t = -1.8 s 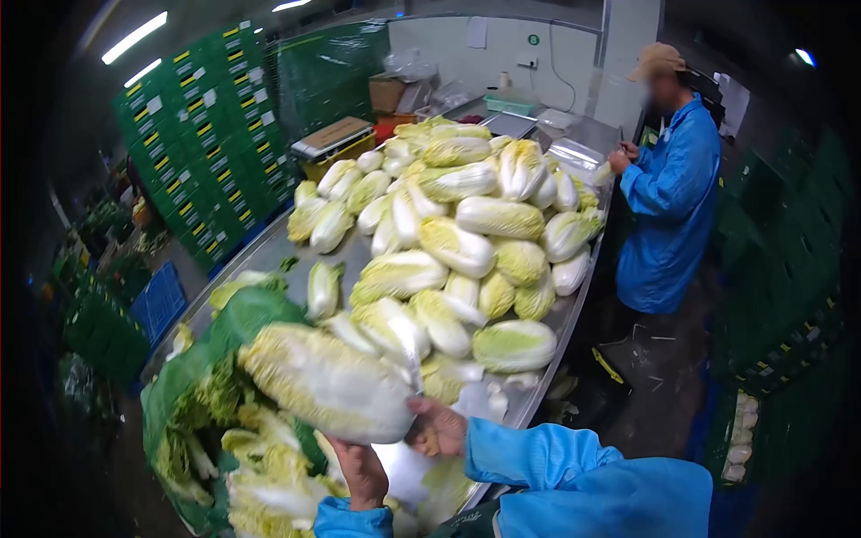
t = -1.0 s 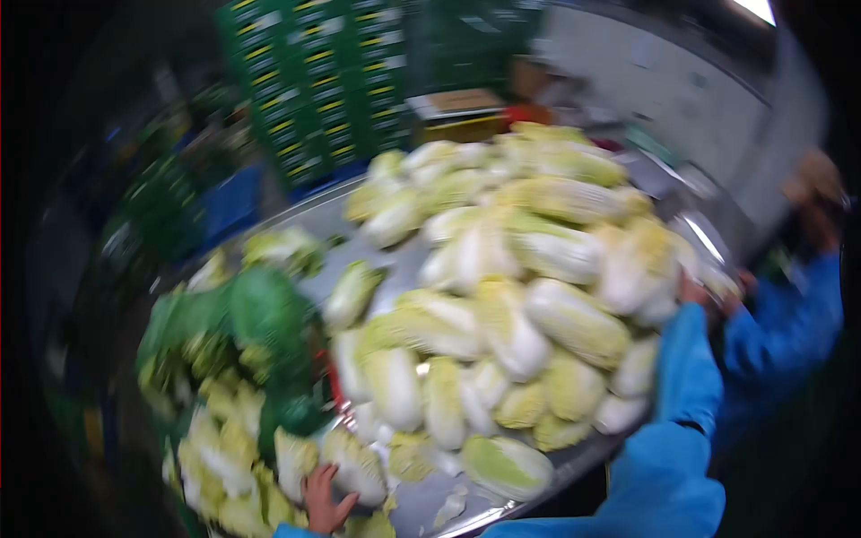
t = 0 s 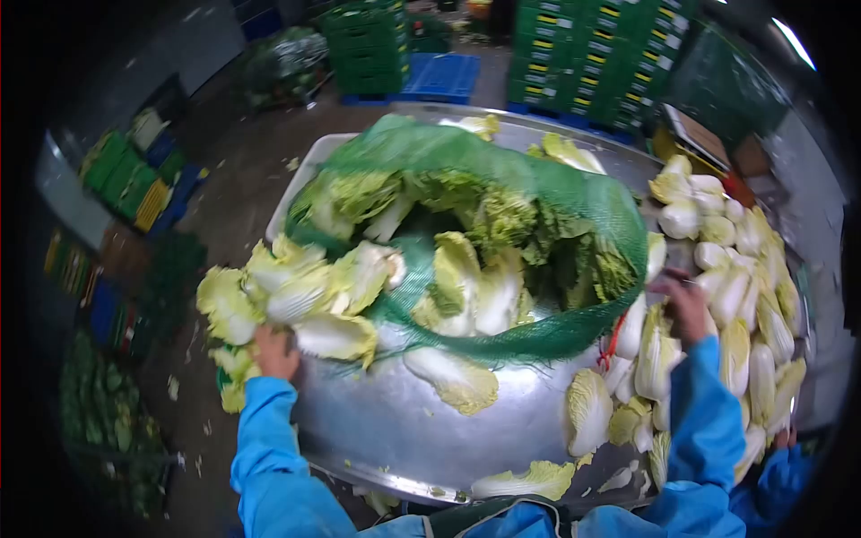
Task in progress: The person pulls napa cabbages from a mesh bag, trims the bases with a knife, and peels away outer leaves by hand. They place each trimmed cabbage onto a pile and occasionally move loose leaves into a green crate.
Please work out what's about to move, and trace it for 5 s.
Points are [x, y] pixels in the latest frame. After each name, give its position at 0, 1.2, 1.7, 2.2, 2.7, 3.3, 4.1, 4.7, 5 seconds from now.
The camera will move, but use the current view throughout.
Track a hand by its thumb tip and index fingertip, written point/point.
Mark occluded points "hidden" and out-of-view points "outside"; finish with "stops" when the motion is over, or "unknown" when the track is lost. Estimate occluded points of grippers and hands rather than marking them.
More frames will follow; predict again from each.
knife: [677, 276] [513, 356] [467, 386] [420, 373] [410, 365] [404, 346] [456, 424] [433, 422] [464, 386]
napa cabbage: hidden [388, 401] [373, 404] [383, 377] [380, 365] [367, 377] [408, 444] [402, 450] [398, 419]
bunch of loose cabbage leaves: [280, 303] [258, 321] stops
left hand: [294, 352]/[284, 332] [365, 430]/[348, 388] [317, 389]/[307, 374] [379, 418]/[360, 363] [375, 402]/[361, 349] [369, 422]/[338, 374] [371, 452]/[348, 430] [415, 481]/[405, 456] [384, 459]/[390, 430]
right hand: [671, 288]/[668, 278] [497, 393]/[501, 386] [468, 405]/[476, 397] [433, 403]/[443, 397] [423, 395]/[433, 389] [410, 378]/[404, 368] [436, 435]/[457, 411] [423, 462]/[429, 445] [446, 427]/[453, 407]

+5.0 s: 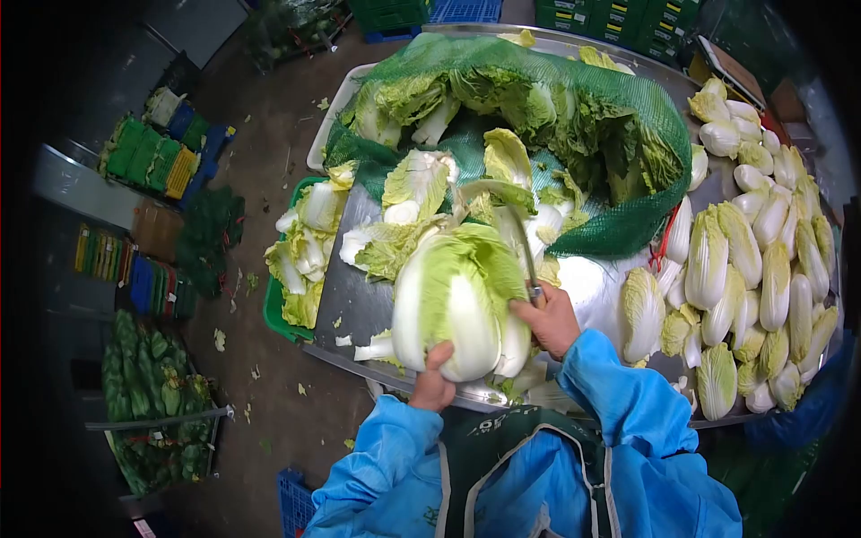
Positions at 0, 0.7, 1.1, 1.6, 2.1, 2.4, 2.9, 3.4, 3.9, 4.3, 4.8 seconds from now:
knife: [527, 262] [546, 237] [511, 255] [539, 266] [630, 267] [617, 269] hidden hidden hidden [710, 196] [531, 47]
napa cabbage: [460, 303] [475, 315] [476, 295] [462, 278] [476, 277] [567, 286] [735, 267] [843, 287] hidden hidden hidden
bunch of loose cabbage leaves: [390, 262] [390, 262] [390, 262] [390, 262] [390, 262] [390, 262] [528, 278] [476, 271] [448, 277] [351, 250] [322, 248]
left hand: [447, 346]/[451, 320] [473, 340]/[470, 310] [481, 320]/[443, 292] [441, 299]/[456, 274] [429, 290]/[485, 260] [532, 302]/[535, 268] [602, 320]/[598, 294] [565, 315]/[547, 281] [569, 290]/[558, 250] [421, 263]/[410, 243] [394, 134]/[388, 119]
right hand: [512, 305]/[516, 288] [515, 282]/[519, 264] [519, 290]/[525, 276] [505, 309]/[518, 277] [593, 323]/[592, 305] [600, 318]/[587, 295] [744, 295]/[727, 279] [839, 293]/[845, 306] [824, 277]/[828, 274] [709, 204]/[708, 193] [517, 69]/[529, 81]

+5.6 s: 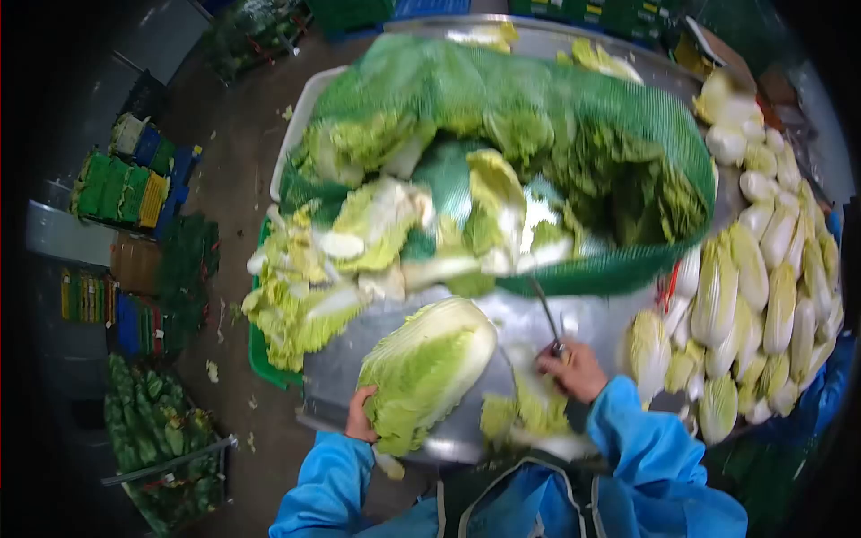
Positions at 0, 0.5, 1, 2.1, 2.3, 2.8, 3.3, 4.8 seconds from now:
knife: [549, 320] [499, 373] [478, 365] [573, 300] [555, 331] [616, 314] [628, 320] [508, 384]
napa cabbage: [425, 371] [433, 387] [434, 378] [455, 365] [478, 368] [428, 403] [373, 381] [435, 359]
bunch of loose cabbage leaves: hidden hidden hidden hidden [511, 422] [525, 352] [559, 336] [536, 316]
left hand: [376, 395]/[376, 370] [444, 438]/[427, 381] [436, 425]/[422, 374] [421, 375]/[407, 347] [443, 400]/[415, 368] [415, 429]/[393, 390] [361, 439]/[373, 402] [462, 429]/[425, 369]
right hand: [536, 367]/[541, 361] [508, 398]/[519, 388] [498, 395]/[508, 385] [545, 358]/[551, 321] [528, 371]/[535, 351] [583, 338]/[580, 353] [578, 367]/[603, 334] [474, 405]/[487, 372]

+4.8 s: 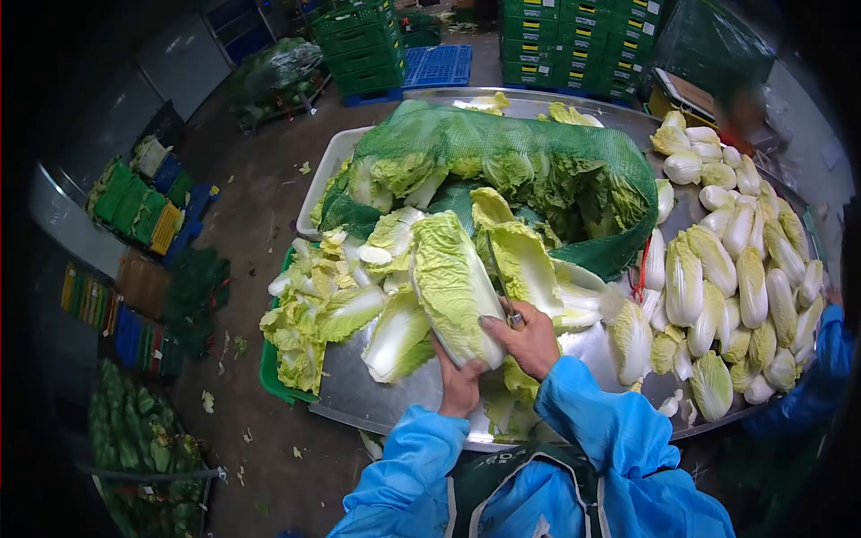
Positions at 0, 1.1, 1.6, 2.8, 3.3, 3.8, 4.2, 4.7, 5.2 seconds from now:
knife: [509, 309] [685, 325] [762, 304] [764, 187] [626, 219] [500, 173] [505, 163] [448, 209] [555, 287]
napa cabbage: [456, 291] [510, 346] [724, 311] hidden hidden hidden hidden hidden hidden
napa cabbage: hidden hidden hidden hidden [397, 174] [399, 172] [444, 178] [429, 198] [488, 361]
bunch of loose cabbage leaves: [518, 303] [518, 303] [518, 303] [508, 334] [361, 299] [299, 306] stops
left hand: [476, 356]/[445, 320] [485, 374]/[530, 363] [694, 301]/[696, 310] [614, 363]/[597, 331] [416, 335]/[400, 318] [405, 172]/[370, 160] [436, 195]/[401, 175] [418, 200]/[414, 210] [470, 380]/[456, 337]
right hand: [485, 321]/[493, 308] [673, 334]/[676, 315] [759, 310]/[744, 304] [758, 198]/[757, 191] [614, 228]/[613, 220] [493, 207]/[493, 205] [490, 184]/[493, 181] [432, 216]/[440, 193] [539, 317]/[537, 315]

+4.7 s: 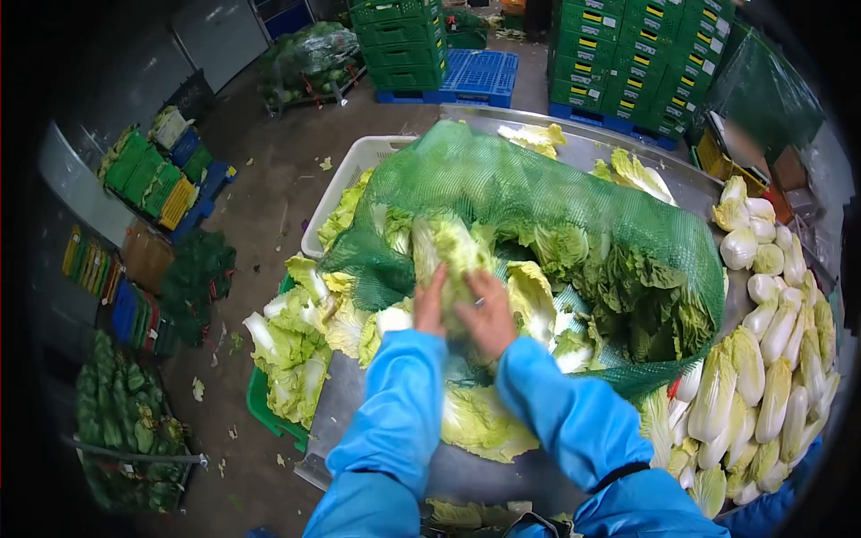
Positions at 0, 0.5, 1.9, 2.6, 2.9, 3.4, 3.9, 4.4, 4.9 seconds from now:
knife: [478, 299] [587, 417] [558, 476] [592, 444] [581, 473] [618, 423] [568, 449] [520, 461] [575, 491]
napa cabbage: [455, 269] [491, 478] [536, 482] [515, 484] [534, 508] [518, 524] [467, 522] [462, 525] [467, 515]
left hand: [440, 273]/[434, 275] [469, 502]/[461, 453] [511, 511]/[522, 467] [508, 516]/[487, 483] [533, 535]/[486, 488] outside/[444, 519] outside/[404, 521] outside/[407, 510] outside/[447, 504]
right hand: [456, 306]/[470, 273] [560, 454]/[557, 442] [565, 505]/[573, 499] [586, 488]/[574, 470] [563, 513]/[576, 490] [604, 433]/[612, 413] [546, 464]/[553, 449] [521, 497]/[525, 478] [562, 503]/[565, 495]

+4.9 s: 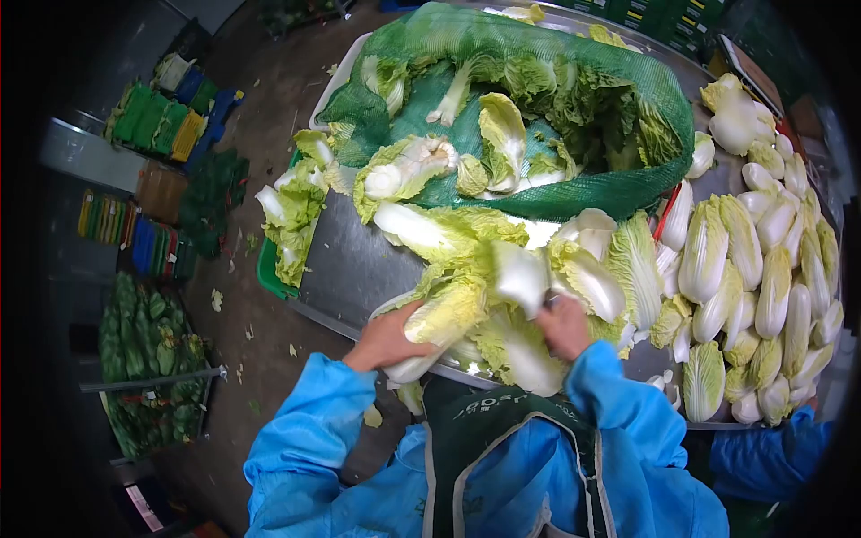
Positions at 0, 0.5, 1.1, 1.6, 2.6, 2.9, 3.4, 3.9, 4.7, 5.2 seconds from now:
knife: [546, 296] [487, 258] [556, 246] [516, 232] [541, 251] [500, 224] [571, 246] [579, 299] [762, 287] [702, 256]
napa cabbage: [437, 323] [471, 267] [473, 286] [461, 261] [403, 242] [424, 229] [405, 237] [545, 231] [743, 271] [657, 230]
left hand: [428, 346]/[416, 304] [476, 290]/[454, 271] [458, 300]/[468, 288] [441, 291]/[461, 268] [375, 272]/[410, 238] [393, 251]/[431, 228] [395, 250]/[437, 234] [503, 234]/[541, 226] [741, 308]/[733, 274] [650, 258]/[649, 237]
right hand: [532, 307]/[537, 302] [479, 304]/[506, 269] [554, 257]/[561, 256] [503, 276]/[506, 271] [524, 266]/[539, 244] [467, 263]/[471, 252] [546, 255]/[567, 238] [550, 308]/[587, 260] [751, 303]/[754, 293] [680, 277]/[680, 277]

